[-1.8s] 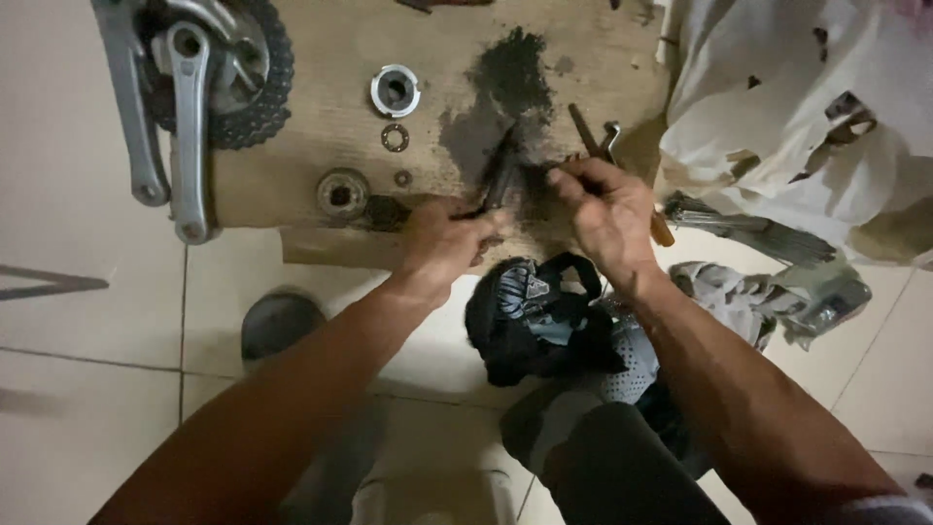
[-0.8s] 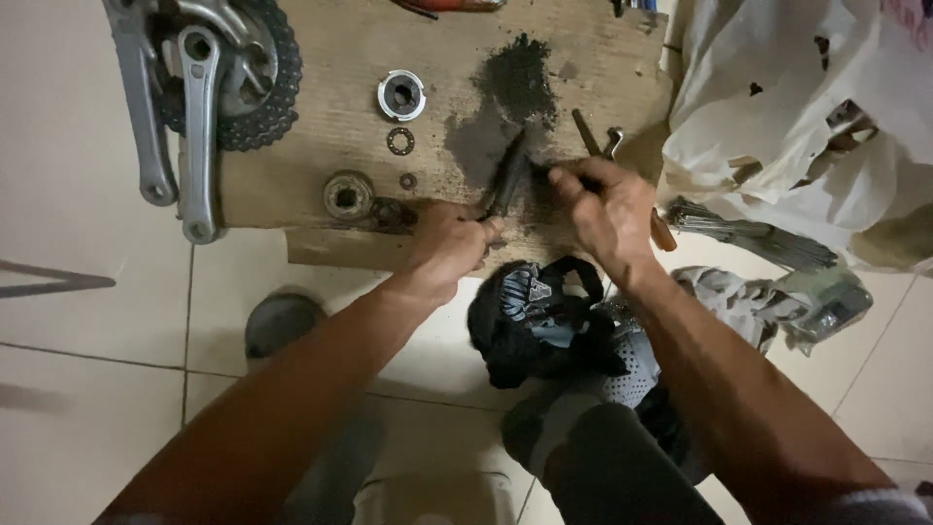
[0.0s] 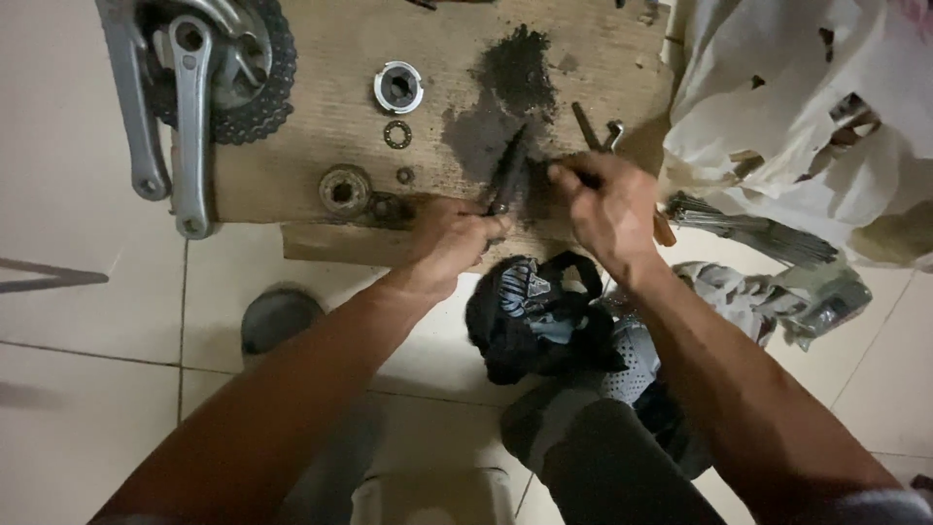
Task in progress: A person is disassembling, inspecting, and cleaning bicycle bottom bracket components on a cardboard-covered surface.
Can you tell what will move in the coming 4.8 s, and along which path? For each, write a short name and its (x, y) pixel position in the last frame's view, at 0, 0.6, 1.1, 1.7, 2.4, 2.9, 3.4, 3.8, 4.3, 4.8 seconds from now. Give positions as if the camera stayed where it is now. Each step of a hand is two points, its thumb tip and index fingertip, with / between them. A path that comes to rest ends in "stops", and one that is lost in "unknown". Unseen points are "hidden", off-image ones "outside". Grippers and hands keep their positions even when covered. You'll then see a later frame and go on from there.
dark steel bottom bracket spindle: (506, 181) (503, 182) (506, 183) (504, 187) (499, 187) (505, 196) (509, 200) (506, 196) stops
black-handled pointed metal tool: (555, 169) (549, 178) (558, 175) (550, 180) (552, 160) (560, 187) (554, 191) (559, 185) (555, 169) (550, 177)
left hand: (513, 224)/(495, 224) (509, 215)/(497, 219) (512, 215)/(501, 225) (503, 205)/(493, 216) (508, 206)/(499, 227) (507, 223)/(489, 236) (512, 231)/(498, 238) (513, 222)/(496, 227) (512, 226)/(497, 231) (506, 227)/(490, 227)
right hand: (544, 177)/(550, 173) (543, 175)/(546, 178) (590, 167)/(602, 147) (545, 201)/(549, 177) (549, 165)/(555, 161) (550, 187)/(554, 178) (548, 185)/(555, 182) (563, 195)/(553, 189) (545, 183)/(544, 176) (552, 180)/(550, 178)

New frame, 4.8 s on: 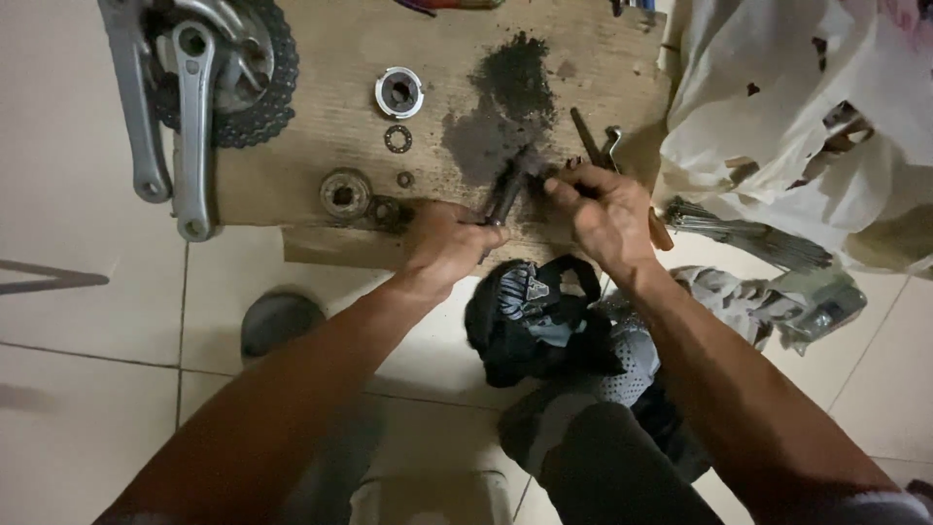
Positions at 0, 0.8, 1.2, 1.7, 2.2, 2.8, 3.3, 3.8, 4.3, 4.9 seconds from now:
dark steel bottom bracket spindle: (504, 200) (504, 202) (508, 200) (505, 197) (507, 196) (506, 199) (507, 209) (499, 182) (479, 194) (471, 200)
black-handled pointed metal tool: (553, 181) (556, 181) (561, 183) (560, 192) (570, 177) (553, 181) (552, 190) (556, 205) (550, 204) (522, 194)
left hand: (508, 230)/(492, 230) (509, 234)/(486, 226) (510, 233)/(488, 224) (518, 239)/(491, 228) (509, 238)/(490, 237) (515, 229)/(486, 227) (521, 233)/(504, 227) (515, 223)/(510, 198) (490, 225)/(479, 208) (475, 227)/(471, 219)
right hand: (554, 184)/(552, 182) (546, 204)/(545, 196) (548, 188)/(549, 187) (562, 191)/(551, 200) (572, 202)/(567, 190) (545, 185)/(549, 193) (552, 190)/(550, 188) (554, 214)/(555, 207) (546, 217)/(554, 207) (518, 202)/(518, 194)

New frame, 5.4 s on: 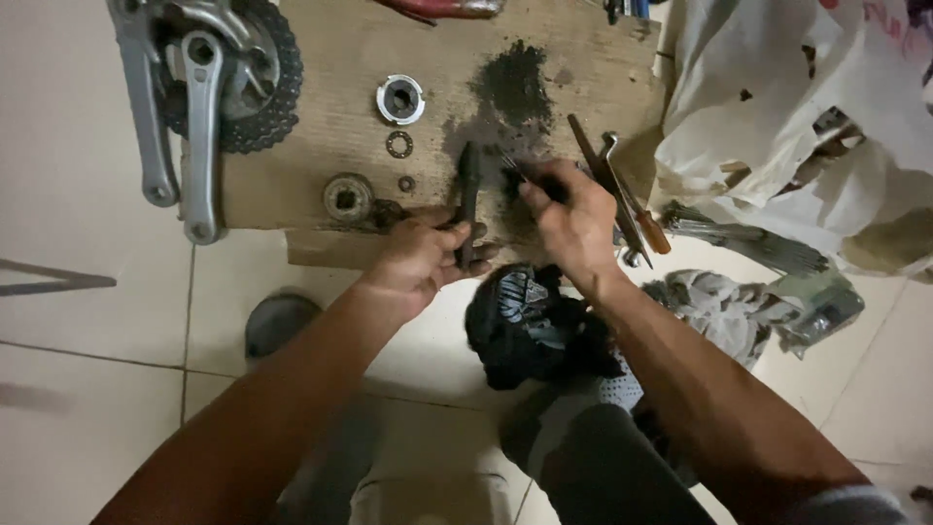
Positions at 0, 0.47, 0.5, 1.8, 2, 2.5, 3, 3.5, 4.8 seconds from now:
dark steel bottom bracket spindle: (466, 204) (467, 204) (468, 204) (460, 204) (459, 202) (447, 201) (438, 202) (449, 193) (449, 193)
black-handled pointed metal tool: (525, 181) (518, 201) (521, 201) (511, 182) (516, 173) (537, 201) (528, 278) (521, 268) (496, 241)
orange-handled screwdriver: (646, 226) (646, 226) (646, 226) (646, 226) (646, 226) (646, 226) (646, 226) (646, 226) (637, 247)
left hand: (469, 224)/(472, 219) (469, 227)/(481, 223) (469, 226)/(481, 223) (455, 219)/(466, 227) (452, 220)/(462, 225) (455, 239)/(445, 231) (441, 256)/(404, 233) (527, 271)/(514, 276) (528, 219)/(509, 217)
right hand: (521, 187)/(526, 175) (512, 206)/(515, 196) (517, 205)/(519, 194) (508, 186)/(513, 178) (511, 182)/(514, 173) (531, 214)/(539, 203) (518, 290)/(529, 276) (501, 295)/(518, 275) (608, 256)/(610, 254)

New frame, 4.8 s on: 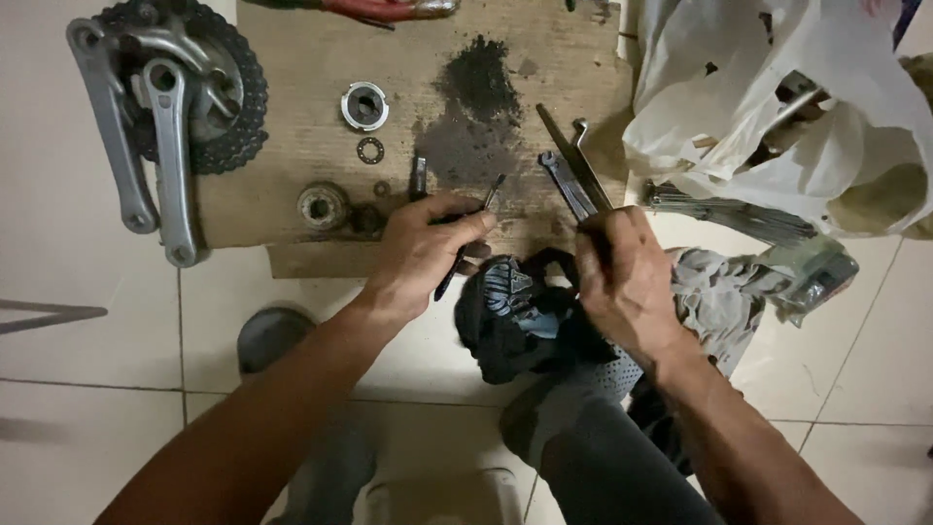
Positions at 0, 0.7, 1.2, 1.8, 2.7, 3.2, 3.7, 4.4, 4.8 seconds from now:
black-handled pointed metal tool: (469, 236) (469, 218) (464, 217) (459, 220) (453, 247) (453, 246) (456, 235) (452, 248) (456, 250)
orange-handled screwdriver: (609, 230) (541, 239) (543, 228) (536, 218) (540, 219) (535, 229) (544, 219) (538, 231) (540, 228)
left hand: (497, 211)/(482, 211) (483, 208)/(465, 207) (479, 214)/(463, 212) (468, 215)/(460, 215) (468, 216)/(471, 226) (465, 215)/(468, 221) (471, 219)/(462, 220) (465, 221)/(459, 221) (469, 225)/(474, 227)
right hand: (585, 242)/(588, 239) (530, 239)/(532, 232) (534, 237)/(524, 231) (530, 220)/(523, 215) (536, 225)/(529, 211) (528, 226)/(525, 216) (528, 221)/(527, 212) (527, 230)/(522, 222) (521, 232)/(518, 224)

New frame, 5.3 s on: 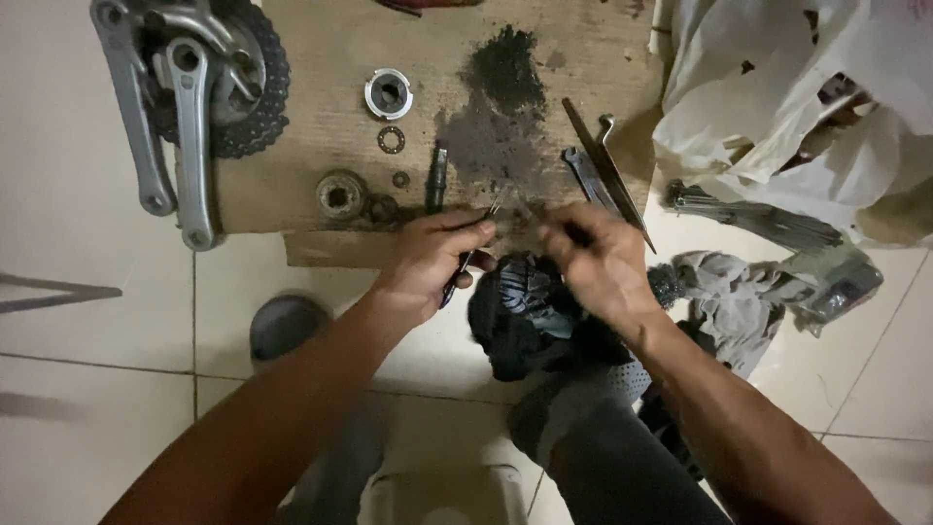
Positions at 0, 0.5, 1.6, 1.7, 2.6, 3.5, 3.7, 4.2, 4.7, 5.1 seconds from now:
dark steel bottom bracket spindle: (436, 191) (436, 191) (432, 202) (431, 201) (444, 219) stops
black-handled pointed metal tool: (471, 248) (480, 286) (555, 230) (558, 229) hidden hidden hidden hidden hidden hidden
orange-handled screwdriver: (558, 229) (550, 224) (580, 226) (583, 224) (506, 196) (503, 208) (499, 183) (497, 197) (488, 179) (501, 203)
left hand: (496, 227)/(493, 223) (506, 247)/(501, 243) (446, 248)/(419, 241) (445, 249)/(417, 241) (445, 256)/(441, 254) (444, 248)/(437, 254) stops
right hand: (543, 229)/(540, 222) (537, 220)/(542, 220) (547, 240)/(557, 228) (550, 240)/(562, 227) (501, 199)/(498, 201) (510, 194)/(491, 183) (501, 190)/(487, 179) (492, 203)/(479, 189) (491, 201)/(485, 202) (509, 219)/(499, 216)

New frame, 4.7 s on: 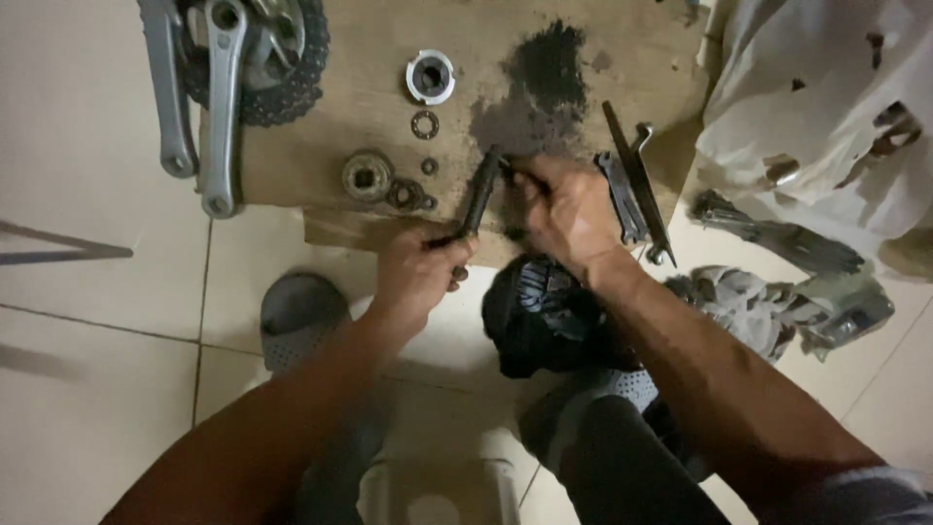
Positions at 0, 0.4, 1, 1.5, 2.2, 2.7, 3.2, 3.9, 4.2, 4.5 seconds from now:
orange-handled screwdriver: (526, 176) (534, 203) (537, 193) (535, 178) (536, 207) (532, 199) (535, 182) (532, 205) (533, 202) (540, 202)
right hand: (527, 199)/(520, 200) (541, 220)/(531, 215) (543, 206)/(543, 209) (545, 205)/(542, 203) (537, 219)/(526, 220) (531, 208)/(515, 202) (541, 202)/(530, 202) (542, 208)/(536, 205) (531, 224)/(539, 214) (540, 227)/(537, 205)

